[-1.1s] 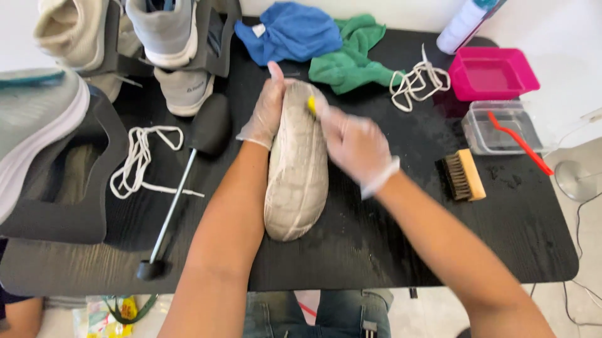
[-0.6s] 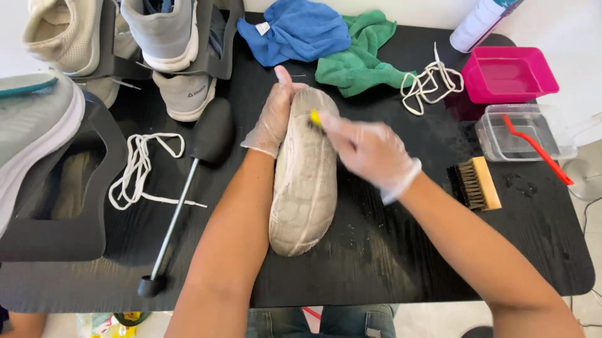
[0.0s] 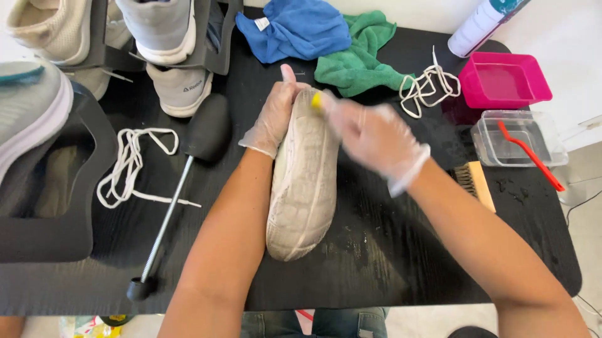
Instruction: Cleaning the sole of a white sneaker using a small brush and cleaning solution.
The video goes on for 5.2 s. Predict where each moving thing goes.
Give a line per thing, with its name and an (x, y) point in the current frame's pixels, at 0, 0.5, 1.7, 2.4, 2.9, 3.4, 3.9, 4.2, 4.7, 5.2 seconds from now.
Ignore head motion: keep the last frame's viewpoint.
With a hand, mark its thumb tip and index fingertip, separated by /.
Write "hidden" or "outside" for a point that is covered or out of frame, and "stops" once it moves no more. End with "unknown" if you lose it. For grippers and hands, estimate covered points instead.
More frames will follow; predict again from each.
white sneaker with dirty sole: (303, 176) (304, 181) (297, 180) (295, 182) (313, 188) (306, 190) (302, 195) (325, 175) (351, 164) (355, 156)
small yellow brush: (329, 109) (322, 114) (544, 147) (519, 161) stops
small red brush: (530, 154) (530, 154) (530, 154) (530, 154) (565, 154) (574, 148) (526, 93) (555, 90) (512, 143) (445, 165)
left hand: (292, 72)/(306, 107) (313, 87)/(320, 106) (320, 83)/(314, 103) (310, 78)/(314, 108) (325, 75)/(330, 121) (317, 83)/(324, 127) (311, 82)/(319, 132) (325, 57)/(327, 107) (373, 49)/(339, 102) (368, 42)/(326, 97)
right hand: (335, 137)/(316, 119) (320, 131)/(317, 125) (532, 152)/(530, 135) (543, 163)/(552, 156) (567, 170)/(559, 165) (572, 155)/(570, 159) (522, 103)/(516, 90) (548, 105)/(540, 99) (484, 173)/(488, 125) (428, 187)/(427, 144)

